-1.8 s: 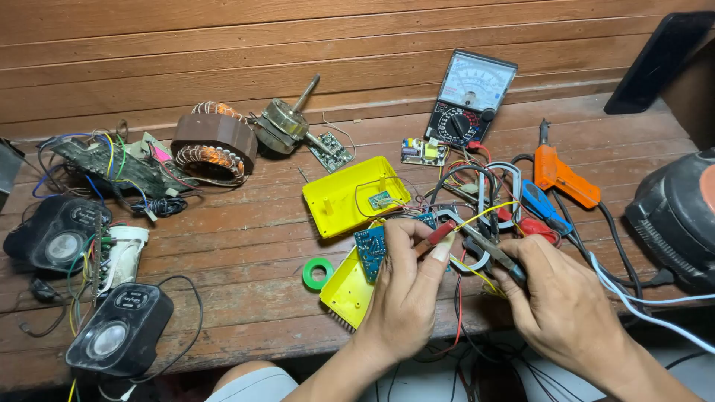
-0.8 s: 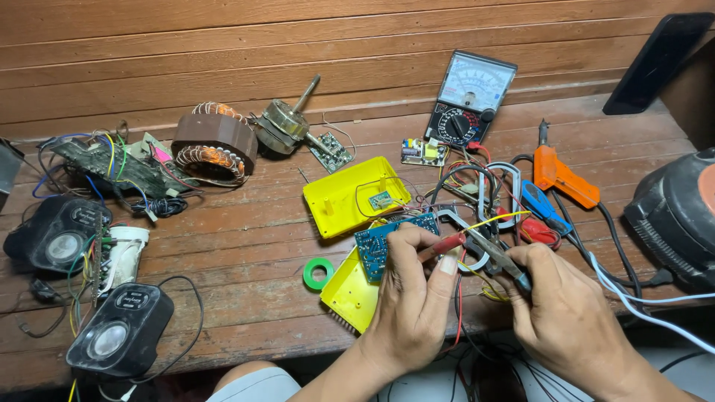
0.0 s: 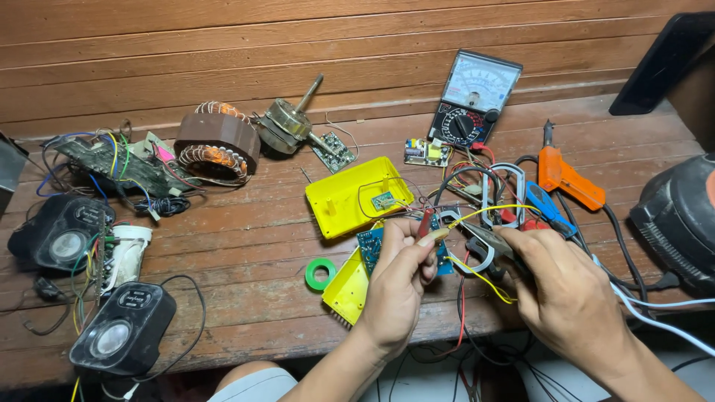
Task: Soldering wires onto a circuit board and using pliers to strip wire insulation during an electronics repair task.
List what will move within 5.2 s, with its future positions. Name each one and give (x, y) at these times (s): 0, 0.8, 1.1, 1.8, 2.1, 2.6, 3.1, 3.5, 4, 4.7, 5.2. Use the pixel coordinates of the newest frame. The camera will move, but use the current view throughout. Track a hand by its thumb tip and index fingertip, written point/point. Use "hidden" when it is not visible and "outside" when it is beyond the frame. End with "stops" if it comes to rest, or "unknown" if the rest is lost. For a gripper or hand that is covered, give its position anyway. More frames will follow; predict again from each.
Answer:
blue-handled pliers: (499, 246) (495, 246) (495, 247) (499, 252) (501, 256) (509, 263) (502, 245) (502, 256) (499, 261) stops
red alligator clip with yellow wire: (425, 224) (430, 228) (435, 230) (439, 234) (442, 239) (449, 246) (437, 241) (440, 246) (450, 249) (456, 252) (447, 253)
left hand: (427, 241)/(425, 240) (429, 248)/(433, 243) (433, 253)/(437, 246) (437, 257)/(436, 251) (440, 259)/(439, 255) (449, 268)/(444, 263) (446, 250)/(436, 243) (441, 261)/(433, 243) (448, 265)/(438, 248) (452, 271)/(442, 253) (448, 266)/(442, 250)
right hand: (515, 266)/(502, 233) (499, 259)/(495, 229) (506, 259)/(501, 229) (511, 262)/(508, 242) (508, 266)/(506, 245) (510, 267)/(512, 247) (506, 254)/(499, 234) (496, 279)/(492, 249) (498, 287)/(491, 259) (494, 289)/(494, 267) (494, 283)/(502, 262)

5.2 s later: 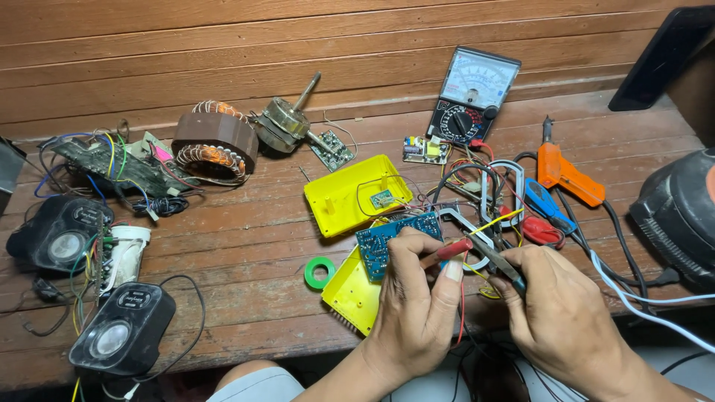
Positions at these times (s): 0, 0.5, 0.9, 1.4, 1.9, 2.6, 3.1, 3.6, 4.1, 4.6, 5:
blue-handled pliers: (498, 260) (503, 252) (593, 231) (581, 287) (508, 289) (517, 302) stops
red alligator clip with yellow wire: (449, 251) (433, 236) (403, 222) (368, 194) (446, 220) (437, 208) (457, 210) (475, 203) (508, 202) (517, 185) (522, 168)
left hand: (450, 265)/(444, 249) (439, 245)/(429, 238) (409, 234)/(404, 227) (358, 212)/(367, 203) (428, 227)/(419, 221) (424, 216)/(415, 217) (433, 210)/(425, 207) (421, 222)/(402, 192) (454, 244)/(454, 225) (461, 240)/(448, 240) (438, 222)/(435, 230)
right hand: (497, 282)/(504, 260) (499, 274)/(499, 250) (579, 243)/(566, 224) (580, 309)/(559, 279) (499, 308)/(509, 274) (519, 266)/(523, 251) (466, 222)/(459, 203) (497, 212)/(499, 213) (529, 209)/(529, 206) (533, 190)/(535, 185) (539, 164)/(543, 169)

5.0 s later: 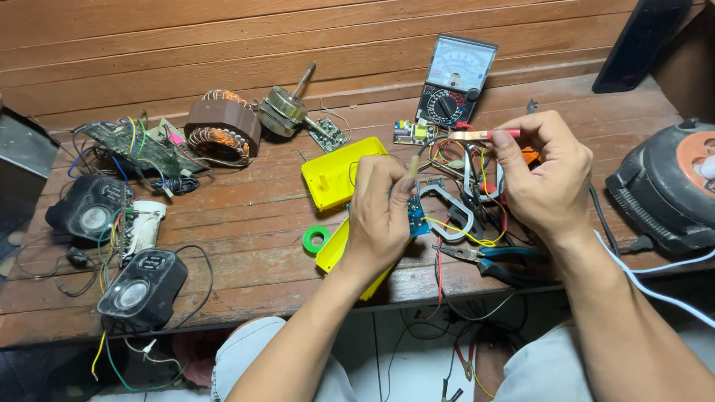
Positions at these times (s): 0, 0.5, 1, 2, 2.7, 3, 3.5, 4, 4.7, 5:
red alligator clip with yellow wire: (485, 135) (452, 150) (444, 150) (449, 163) (429, 149) (427, 151) (430, 157) (430, 155) (416, 151) (417, 152)
orange soldering gun: (530, 154) (530, 154) (530, 154) (530, 154) (530, 154) (530, 154) (530, 154) (535, 147) (602, 128) (606, 183)
left hand: (405, 179)/(406, 190) (423, 195)/(425, 196) (395, 194)/(411, 190) (430, 203)/(429, 208) (416, 192)/(415, 198) (417, 194)/(415, 200) (412, 196)/(411, 200) (412, 196)/(410, 200) (401, 192)/(400, 193) (403, 194)/(402, 194)
right hand: (499, 130)/(504, 136) (466, 145)/(466, 143) (464, 146)/(452, 139) (464, 156)/(450, 147) (462, 163)/(461, 165) (458, 167)/(456, 168) (535, 119)/(530, 114) (543, 166)/(560, 141) (563, 154)/(583, 124) (554, 190)/(567, 181)

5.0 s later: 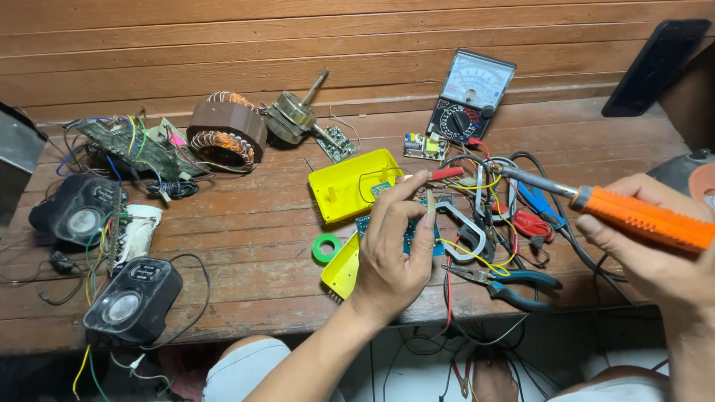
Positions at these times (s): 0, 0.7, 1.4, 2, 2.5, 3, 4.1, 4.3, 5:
orange soldering gun: (642, 219) (599, 250) (590, 250) stops
right hand: (578, 218)/(591, 210) (536, 251)/(559, 242) (529, 250)/(554, 239) (531, 250)/(553, 240) (532, 247)/(557, 239) (530, 252)/(557, 241) (527, 252)/(551, 241) (534, 251)/(553, 243) (532, 253)/(552, 243)

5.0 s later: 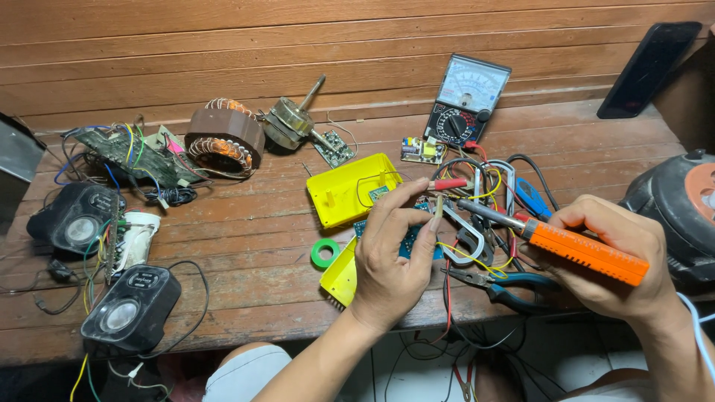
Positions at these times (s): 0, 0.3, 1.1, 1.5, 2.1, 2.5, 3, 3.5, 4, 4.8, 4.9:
red alligator clip with yellow wire: (448, 184) (449, 184) (448, 189) (448, 190) (446, 189) (444, 187) (442, 184) (429, 178) (424, 174) (442, 181) (443, 182)
orange soldering gun: (585, 252) (585, 252) (588, 244) (586, 242) (587, 244) (586, 243) (599, 241) (607, 245) (612, 234) (537, 227) (538, 230)
left hand: (431, 221)/(431, 221) (429, 221)/(430, 222) (430, 220)/(432, 219) (430, 220)/(433, 218) (430, 216)/(431, 214) (429, 215)/(429, 217) (426, 216)/(423, 216) (417, 215)/(413, 217) (419, 214)/(417, 218) (440, 231)/(446, 232) (441, 232)/(447, 233)
right hand: (529, 255)/(549, 245) (535, 252)/(548, 244) (527, 250)/(546, 241) (526, 249)/(545, 242) (528, 250)/(547, 243) (526, 251)/(545, 243) (535, 246)/(551, 236) (539, 244)/(561, 238) (550, 231)/(571, 216) (477, 231)/(496, 205) (480, 231)/(483, 211)

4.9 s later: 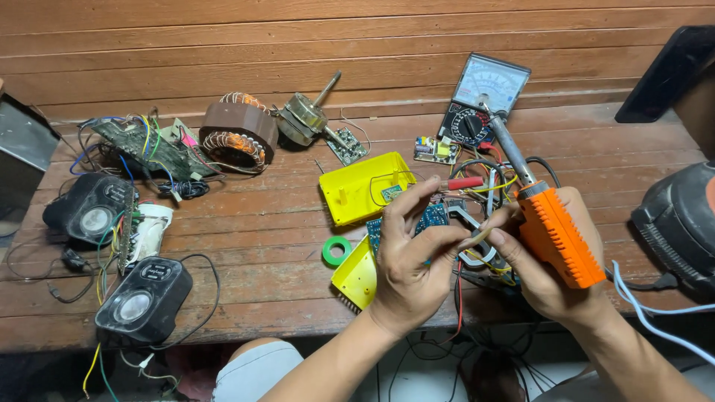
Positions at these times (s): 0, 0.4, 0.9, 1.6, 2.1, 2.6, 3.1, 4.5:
red alligator clip with yellow wire: (463, 183) (469, 187) (454, 175) (447, 170) (455, 176) (454, 179) stops
orange soldering gun: (557, 234) (578, 233) (636, 222) (636, 220) (625, 228) (608, 235) (599, 236) (591, 238)
left hand: (458, 233)/(465, 234) (464, 234)/(465, 235) (447, 227)/(450, 227) (447, 220)/(442, 224) (441, 222)/(437, 225) (434, 222)/(433, 224) (435, 219)/(431, 224) (432, 216)/(429, 224)
right hand: (497, 233)/(501, 213) (507, 216)/(506, 228) (589, 223)/(589, 209) (572, 233)/(599, 209) (562, 241)/(585, 218) (540, 243)/(558, 238) (535, 245)/(549, 237) (533, 245)/(547, 237)

